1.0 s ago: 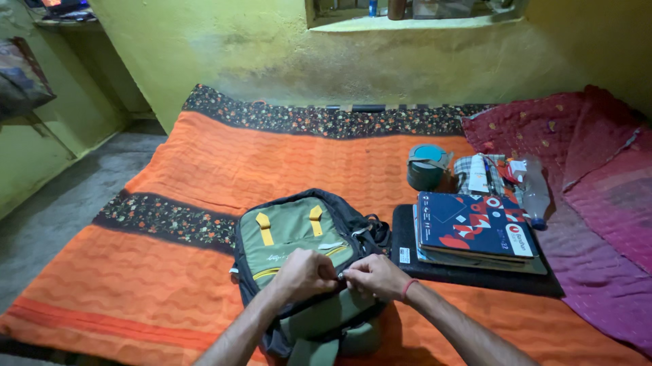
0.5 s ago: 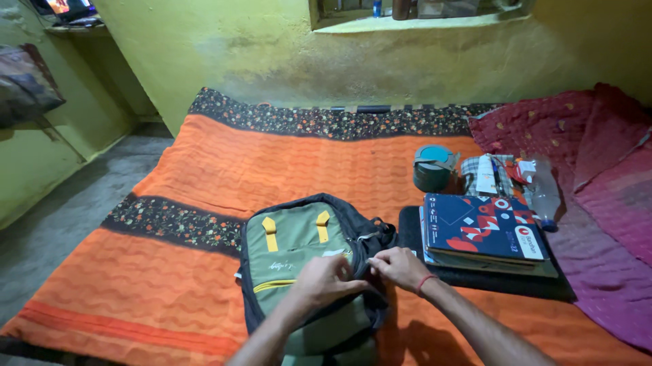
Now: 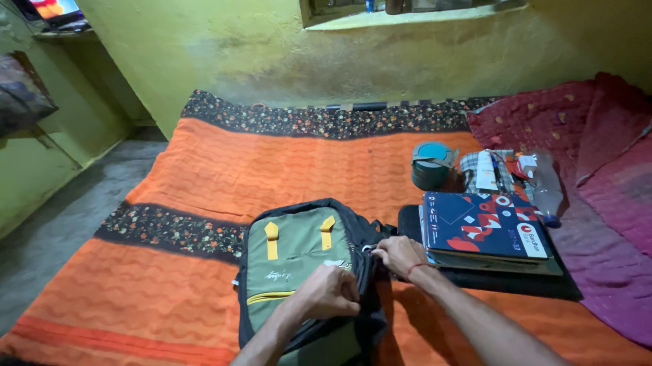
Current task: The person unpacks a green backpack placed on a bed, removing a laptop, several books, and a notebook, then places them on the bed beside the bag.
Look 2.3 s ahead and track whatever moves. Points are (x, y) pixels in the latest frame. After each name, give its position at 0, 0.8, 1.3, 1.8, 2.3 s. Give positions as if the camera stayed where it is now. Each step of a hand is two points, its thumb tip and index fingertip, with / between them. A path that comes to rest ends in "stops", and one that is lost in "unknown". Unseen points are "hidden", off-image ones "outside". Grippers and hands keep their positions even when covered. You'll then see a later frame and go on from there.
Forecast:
green and black backpack: (304, 280) (322, 266) (341, 204) (345, 210) (352, 215)
left hand: (354, 308)/(351, 300) (283, 267)/(282, 253) (305, 198)/(295, 182) (329, 213)/(320, 207) (369, 209)/(367, 206)
right hand: (372, 251)/(377, 251) (358, 250)/(358, 233) (374, 200)/(383, 186) (383, 211)/(391, 205) (423, 190)/(414, 209)

